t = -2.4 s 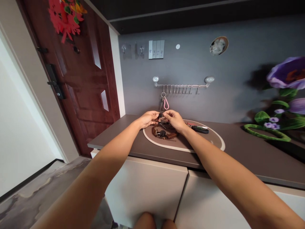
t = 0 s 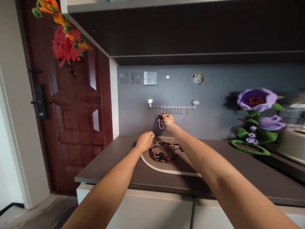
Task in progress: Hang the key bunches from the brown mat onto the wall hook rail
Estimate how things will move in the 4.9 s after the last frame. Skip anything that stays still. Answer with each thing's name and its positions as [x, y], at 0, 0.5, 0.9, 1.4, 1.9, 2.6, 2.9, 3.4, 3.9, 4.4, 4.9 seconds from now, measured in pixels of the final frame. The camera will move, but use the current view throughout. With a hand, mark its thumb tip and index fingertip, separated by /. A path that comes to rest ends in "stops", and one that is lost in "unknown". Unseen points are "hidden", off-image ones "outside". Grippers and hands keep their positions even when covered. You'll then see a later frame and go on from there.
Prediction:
silver key bunch: hidden hidden hidden [158, 143] [157, 142] [155, 140] [155, 139] [155, 138] [156, 138] [159, 137] [163, 134]
left hand: [153, 136]/[154, 138] [153, 138]/[155, 138] [154, 141]/[155, 141] [155, 142]/[155, 142] [154, 140]/[153, 142] [149, 135]/[150, 136] [150, 133]/[151, 135] [152, 131]/[152, 132] [156, 132]/[155, 134] stops
right hand: [163, 117]/[162, 116] [163, 123]/[163, 121] [165, 134]/[164, 133] [164, 138]/[161, 137] [164, 139]/[160, 138] [163, 140]/[160, 139] [162, 140]/[159, 139] [160, 137]/[158, 136] [159, 135]/[157, 136] [161, 134]/[160, 136] [166, 131]/[165, 133]

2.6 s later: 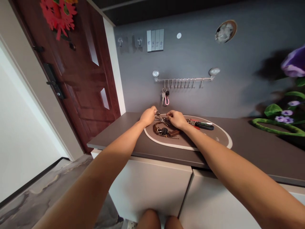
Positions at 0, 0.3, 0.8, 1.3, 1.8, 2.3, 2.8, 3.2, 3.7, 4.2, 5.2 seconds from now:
silver key bunch: [161, 117] [161, 116] [160, 115] [162, 114] [164, 113] [169, 110] [174, 96] [172, 93] [171, 94] stops
left hand: [154, 112]/[156, 113] [155, 109]/[157, 112] [157, 107]/[158, 109] [161, 108]/[161, 110] [164, 108]/[162, 110] [162, 109]/[163, 111] [161, 112]/[162, 116] [161, 112]/[162, 116] [161, 112]/[162, 116] [160, 112]/[161, 115] [165, 112]/[167, 112]
right hand: [169, 117]/[166, 116] [168, 117]/[165, 116] [166, 113]/[164, 112] [165, 111]/[163, 112] [167, 110]/[166, 112] [172, 106]/[171, 109] [177, 90]/[177, 92] [175, 86]/[174, 87] [174, 89]/[173, 88] [174, 92]/[174, 92] [178, 109]/[177, 108]

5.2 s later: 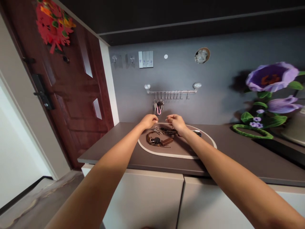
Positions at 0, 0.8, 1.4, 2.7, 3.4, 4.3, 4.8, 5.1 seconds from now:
small black-headed key bunch: [163, 129] [165, 128] [165, 128] [163, 123] [163, 121] [166, 114] [166, 101] [166, 100]
left hand: [157, 122]/[159, 122] [162, 129]/[163, 130] [160, 126]/[161, 128] [162, 118]/[162, 121] [160, 121]/[161, 123] [157, 120]/[156, 123] stops
right hand: [169, 118]/[167, 117] [169, 125]/[167, 125] [169, 126]/[167, 125] [165, 122]/[164, 121] [166, 120]/[165, 120] [169, 112]/[169, 114] [169, 99]/[168, 101] [168, 98]/[168, 98]

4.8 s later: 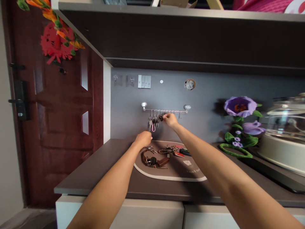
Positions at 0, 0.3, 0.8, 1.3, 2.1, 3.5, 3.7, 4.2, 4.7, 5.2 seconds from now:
key bunch with tan leather strap: [143, 155] [143, 155] [143, 155] [143, 155] [144, 154] [149, 146] [152, 143] [157, 143] [158, 142] [161, 138]
left hand: [152, 138]/[150, 140] [152, 138]/[150, 140] [149, 138]/[149, 140] [147, 141]/[148, 141] [151, 149]/[147, 148] [152, 133]/[153, 134] [153, 130]/[154, 131] [156, 130]/[158, 131] [158, 130]/[158, 131] [158, 130]/[158, 130]
right hand: [164, 117]/[163, 119] [162, 116]/[162, 116] [162, 118]/[162, 118] [162, 121]/[162, 121] [161, 142]/[160, 140] [160, 141]/[157, 140] [161, 136]/[158, 136] [161, 134]/[160, 133] [162, 134]/[160, 134] [167, 130]/[165, 130]

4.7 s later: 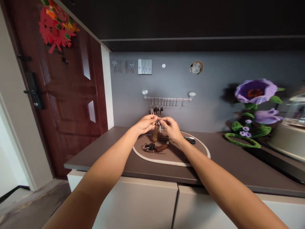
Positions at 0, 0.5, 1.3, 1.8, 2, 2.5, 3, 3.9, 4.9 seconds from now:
key bunch with tan leather strap: [157, 129] [160, 125] [164, 114] [163, 113] [163, 114] stops
small silver keys on ring: hidden [150, 134] [150, 134] [150, 134] [150, 134] [150, 134] [150, 134] [153, 134] [157, 130]
left hand: [158, 118]/[158, 118] [159, 118]/[159, 118] [152, 126]/[153, 128] [151, 127]/[153, 128] [151, 127]/[152, 129] [150, 127]/[151, 129] [150, 128]/[152, 129] [151, 133]/[152, 133] [155, 126]/[156, 128]
right hand: [162, 121]/[160, 121] [167, 117]/[165, 118] [169, 105]/[169, 107] [166, 106]/[167, 106] [166, 107]/[167, 107] [168, 109]/[167, 109] [168, 114]/[168, 113] [161, 132]/[159, 132] [158, 131]/[157, 128]

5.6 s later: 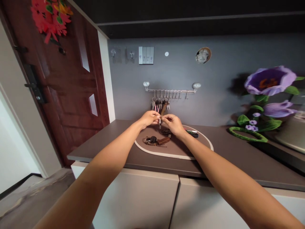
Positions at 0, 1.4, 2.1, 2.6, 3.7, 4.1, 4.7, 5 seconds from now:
small silver keys on ring: [161, 122] [172, 103] [169, 105] stops
left hand: [161, 116]/[160, 117] [161, 120]/[162, 121] [160, 118]/[161, 120] [161, 119]/[160, 121] [162, 122]/[163, 122] stops
right hand: [163, 118]/[162, 119] [175, 99]/[174, 100] [172, 100]/[172, 99] [172, 102]/[171, 102] [170, 114]/[170, 112] [169, 125]/[170, 125] [170, 127]/[171, 128] [168, 124]/[169, 125]

